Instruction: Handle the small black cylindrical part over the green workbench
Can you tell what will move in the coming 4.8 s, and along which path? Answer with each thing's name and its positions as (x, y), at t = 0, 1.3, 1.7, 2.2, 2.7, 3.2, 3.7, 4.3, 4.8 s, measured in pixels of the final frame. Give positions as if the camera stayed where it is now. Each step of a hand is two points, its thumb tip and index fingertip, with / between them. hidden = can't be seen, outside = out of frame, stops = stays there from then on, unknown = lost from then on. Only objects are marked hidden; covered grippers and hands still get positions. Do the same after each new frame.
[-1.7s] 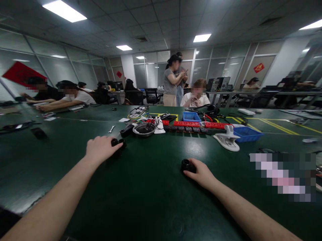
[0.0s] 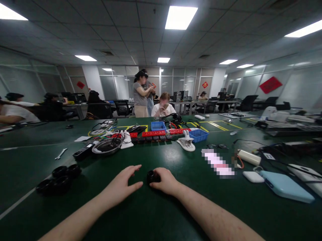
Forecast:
small black cylindrical part: (153, 177) (152, 184) (152, 186) (152, 185) (151, 182) (152, 182) (149, 181) (151, 184) (151, 184)
left hand: (142, 182)/(142, 165) (152, 190)/(154, 181) (151, 193)/(155, 183) (153, 191)/(153, 183) (151, 187)/(152, 177) (152, 187)/(155, 178) (151, 183)/(151, 176) (152, 190)/(154, 180) (152, 190)/(154, 181)
right hand: (151, 186)/(154, 177) (153, 198)/(153, 185) (156, 199)/(153, 189) (152, 199)/(156, 187) (151, 194)/(150, 184) (157, 193)/(154, 187) (149, 187)/(156, 181) (155, 196)/(154, 188) (156, 195)/(154, 188)

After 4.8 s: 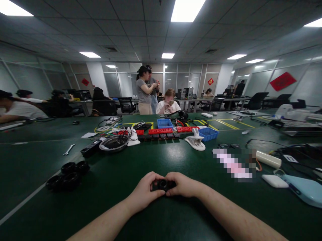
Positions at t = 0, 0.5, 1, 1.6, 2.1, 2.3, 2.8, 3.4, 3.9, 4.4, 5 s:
right hand: (168, 197)/(165, 189) (161, 191)/(167, 186) (165, 196)/(164, 188) (162, 191)/(167, 186) (166, 194)/(162, 186) (166, 194)/(162, 185) (163, 193)/(167, 185) (166, 196)/(165, 188) (167, 195)/(165, 188) (162, 195)/(167, 186) (167, 195)/(163, 187)

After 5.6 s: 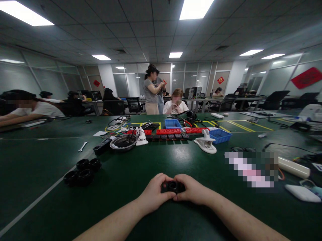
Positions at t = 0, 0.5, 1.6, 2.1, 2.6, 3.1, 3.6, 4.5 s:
left hand: (173, 196)/(174, 185) (173, 193)/(174, 182) (173, 193)/(172, 184) (173, 194)/(176, 181) (175, 196)/(177, 184) (173, 189)/(172, 180) (174, 196)/(176, 185) (173, 194)/(173, 184)
right hand: (175, 201)/(176, 190) (172, 199)/(170, 186) (172, 195)/(176, 188) (175, 199)/(173, 190) (178, 199)/(174, 191) (172, 191)/(175, 188) (176, 201)/(175, 190) (173, 196)/(176, 189)

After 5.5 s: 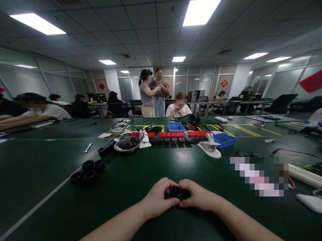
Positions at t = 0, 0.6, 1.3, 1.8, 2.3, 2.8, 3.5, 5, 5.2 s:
left hand: (178, 202)/(179, 190) (177, 199)/(176, 189) (179, 202)/(179, 183) (178, 201)/(179, 189) (177, 196)/(176, 188) (179, 203)/(181, 193) (180, 205)/(179, 194) (178, 198)/(178, 190) (178, 197)/(177, 189)
right hand: (181, 207)/(176, 197) (174, 200)/(179, 193) (181, 205)/(173, 192) (180, 206)/(180, 196) (175, 200)/(175, 189) (183, 210)/(178, 199) (178, 212)/(180, 197) (179, 207)/(178, 194) (176, 206)/(181, 193)

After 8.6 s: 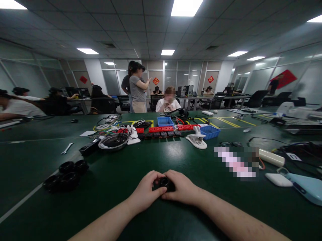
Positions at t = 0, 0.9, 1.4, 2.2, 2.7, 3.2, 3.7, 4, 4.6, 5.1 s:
right hand: (164, 198)/(163, 183) (169, 198)/(165, 188) (161, 193)/(167, 183) (170, 199)/(164, 189) (164, 199)/(168, 187) (167, 199)/(165, 188) (171, 201)/(166, 190) (169, 201)/(168, 189) (164, 201)/(166, 186) (170, 200)/(165, 190)

